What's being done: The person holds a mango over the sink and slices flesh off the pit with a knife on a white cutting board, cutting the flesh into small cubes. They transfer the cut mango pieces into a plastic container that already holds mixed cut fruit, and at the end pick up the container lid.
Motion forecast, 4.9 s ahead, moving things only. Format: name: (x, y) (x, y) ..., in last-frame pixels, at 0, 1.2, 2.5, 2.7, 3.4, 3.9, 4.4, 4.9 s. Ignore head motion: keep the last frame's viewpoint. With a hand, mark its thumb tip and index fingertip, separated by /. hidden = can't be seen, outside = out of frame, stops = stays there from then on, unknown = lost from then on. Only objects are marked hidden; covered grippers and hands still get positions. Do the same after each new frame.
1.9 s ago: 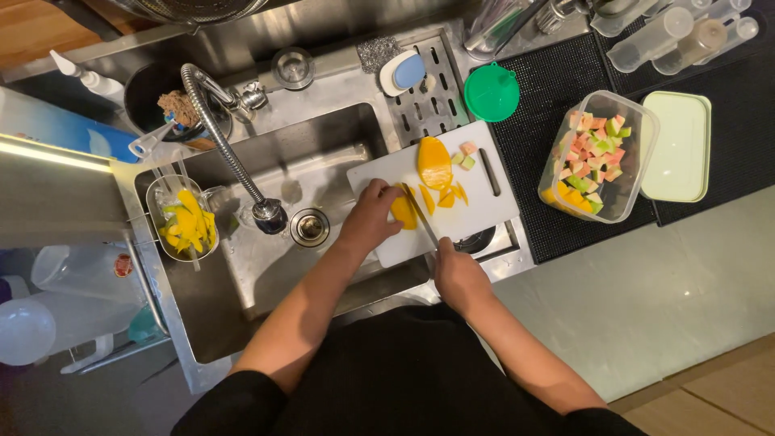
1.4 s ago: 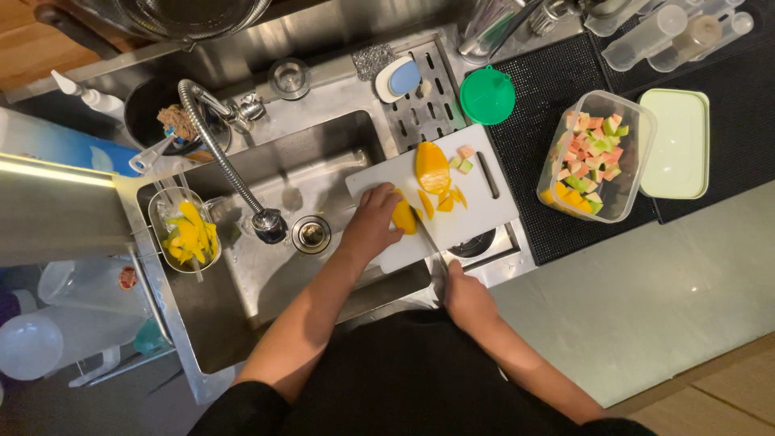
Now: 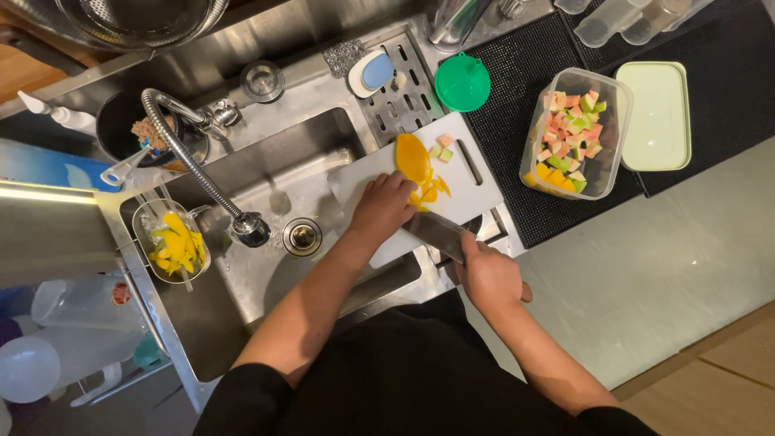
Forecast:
steel cleaver: (447, 239) (422, 230) (405, 220) (423, 215) (424, 222) (414, 219) (400, 219) (390, 214)
thick slab of mango flesh: (408, 206) (392, 216) (389, 225) (389, 219) (387, 214) stops
left hand: (412, 210)/(413, 190) (395, 233)/(380, 213) (381, 244)/(382, 216) (370, 227)/(380, 204) (388, 219)/(400, 203) (363, 210)/(364, 192) (386, 229)/(379, 210) (386, 227)/(379, 209)
right hand: (459, 261)/(466, 240) (437, 262)/(442, 258) (427, 250)/(431, 245) (437, 245)/(443, 239) (435, 251)/(438, 227) (431, 246)/(435, 235) (427, 241)/(428, 229) (426, 239)/(423, 226)

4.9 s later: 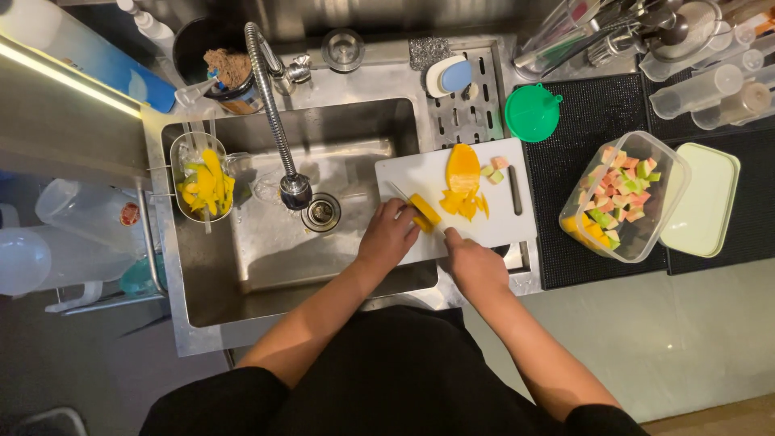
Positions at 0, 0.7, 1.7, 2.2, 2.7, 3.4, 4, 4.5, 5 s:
steel cleaver: (425, 219) (415, 209) (454, 258) (453, 256) (472, 281) (451, 264) (443, 258) (438, 256) (430, 244)
thick slab of mango flesh: (423, 213) (416, 210) (417, 222) (446, 235) (432, 242) (426, 234) stops
left hand: (416, 231)/(415, 212) (406, 228)/(380, 203) (406, 232)/(420, 188) (434, 247)/(446, 245) (422, 246)/(436, 236) (421, 250)/(418, 225) stops
right hand: (454, 253)/(453, 240) (445, 241)/(442, 231) (470, 280)/(478, 283) (466, 274)/(469, 269) (498, 317)/(501, 310) (459, 298)/(464, 293) (453, 296)/(459, 289) (446, 296)/(451, 291) (443, 285)/(446, 281)

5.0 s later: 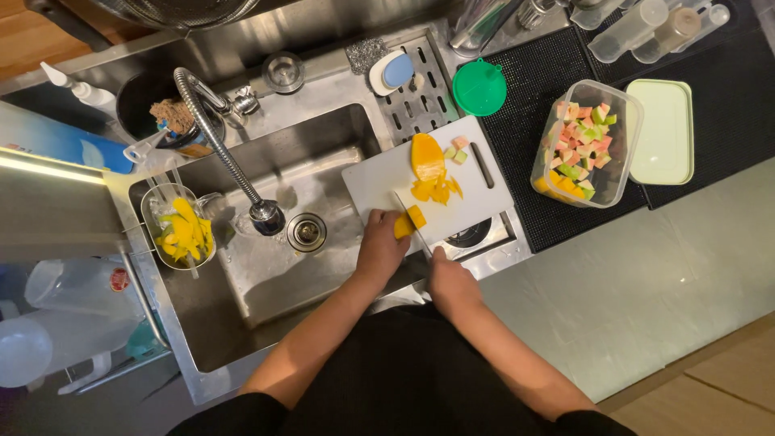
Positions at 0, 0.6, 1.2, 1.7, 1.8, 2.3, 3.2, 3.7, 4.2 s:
steel cleaver: (417, 230) (415, 237) (403, 224) (411, 212) (419, 204) (556, 178) (598, 200) (532, 226) (622, 219)
left hand: (406, 237)/(399, 213) (402, 238)/(397, 221) (403, 239)/(396, 222) (400, 234)/(393, 211) (403, 236)/(396, 210) (409, 238)/(419, 216) (422, 230)/(424, 208) (511, 215)/(508, 192) (599, 172)/(604, 163)
right hand: (437, 266)/(441, 261) (432, 269)/(440, 269) (424, 260)/(427, 255) (429, 238)/(439, 235) (436, 233)/(446, 227) (561, 214)/(579, 200) (602, 221)/(613, 212) (556, 253)/(561, 227) (641, 252)/(660, 239)

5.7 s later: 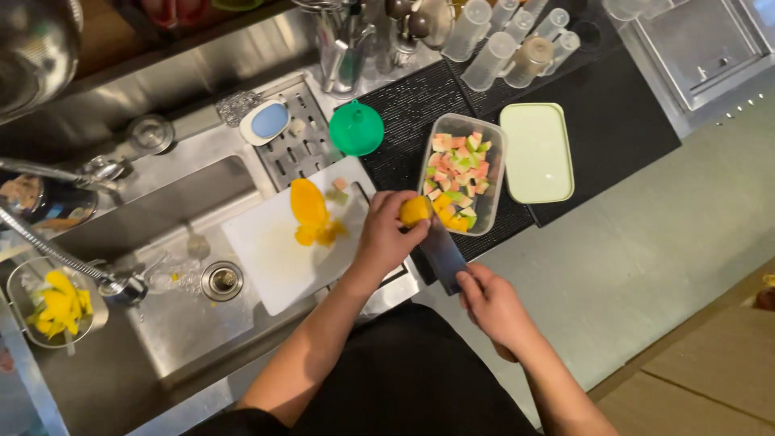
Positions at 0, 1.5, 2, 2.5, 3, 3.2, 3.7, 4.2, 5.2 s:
steel cleaver: (444, 254) (421, 215) (238, 328) (174, 367) (176, 360) (194, 351) (176, 354) (197, 335) (256, 243)
thick slab of mango flesh: (414, 211) (460, 195) stops
oval peeled mango with pit: (309, 203) (289, 195) (238, 264) (212, 287) (199, 299) (194, 306) (211, 305) (222, 304) (267, 303)
long narrow mango strip: hidden hidden hidden hidden (209, 331) (200, 338) (203, 330) (209, 329) (265, 250)
left hand: (425, 222)/(413, 194) (275, 178)/(270, 165) (204, 241)/(225, 229) (192, 267)/(200, 249) (167, 276)/(198, 258) (164, 283)/(197, 263) (173, 283)/(211, 270) (194, 282)/(231, 267) (247, 279)/(266, 270)
right hand: (458, 275)/(457, 288) (446, 248)/(437, 241) (284, 348)/(261, 309) (218, 383)/(214, 338) (229, 376)/(229, 336) (236, 372)/(238, 332) (230, 366)/(230, 329) (244, 348)/(245, 309) (280, 262)/(286, 237)

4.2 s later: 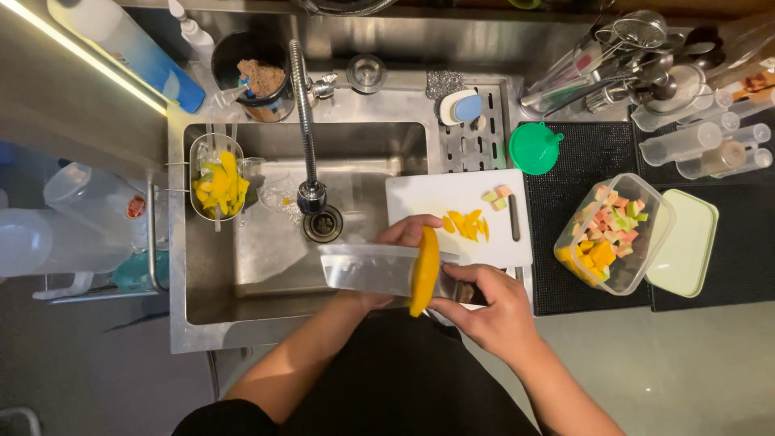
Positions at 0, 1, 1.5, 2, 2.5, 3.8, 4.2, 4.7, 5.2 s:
steel cleaver: (395, 272) (423, 211) (475, 197) (535, 256) (465, 266) (446, 256) (451, 255) (439, 265) (441, 243)
oval peeled mango with pit: (426, 257) (393, 267) (384, 246) (466, 191) (453, 193) stops
long narrow mango strip: (424, 275) (437, 222) (418, 224) (418, 224) (416, 225) (422, 228) (429, 242) (431, 247) (418, 239)
left hand: (413, 226)/(439, 227) (388, 237)/(400, 237) (386, 225)/(386, 223) (462, 206)/(475, 174) (396, 225)/(410, 216) (421, 238)/(410, 213) (413, 249)/(424, 232) (417, 261)/(414, 247) (410, 248)/(409, 233)
right hand: (435, 304)/(452, 271) (438, 238)/(453, 219) (485, 224)/(501, 210) (536, 293)/(562, 289) (482, 309)/(491, 301) (455, 287)/(460, 287) (459, 289)/(465, 290) (450, 296)/(456, 296) (450, 275)/(456, 271)

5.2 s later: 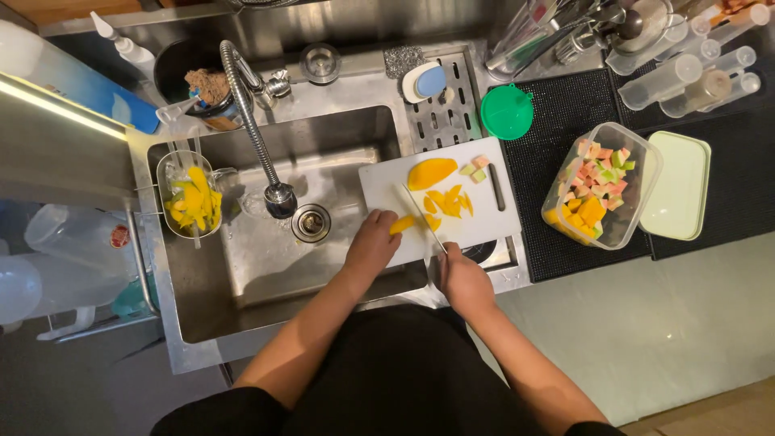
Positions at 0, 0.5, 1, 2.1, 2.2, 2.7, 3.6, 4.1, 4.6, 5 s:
steel cleaver: (427, 225) (423, 225) (413, 235) (421, 213) (417, 222) (417, 227) (423, 228) (425, 236) (413, 241) (403, 229)
left hand: (398, 235)/(394, 219) (386, 225)/(388, 213) (398, 236)/(399, 226) (400, 236)/(396, 223) (403, 237)/(401, 223) (403, 233)/(407, 220) (392, 229)/(395, 213) (389, 226)/(411, 196) (397, 237)/(395, 224) (399, 234)/(395, 223)
right hand: (441, 256)/(446, 251) (437, 259)/(444, 250) (426, 267)/(431, 265) (433, 246)/(442, 240) (430, 257)/(438, 253) (431, 259)/(436, 256) (438, 264)/(444, 250) (438, 267)/(445, 253) (427, 273)/(430, 265) (425, 274)/(427, 259)

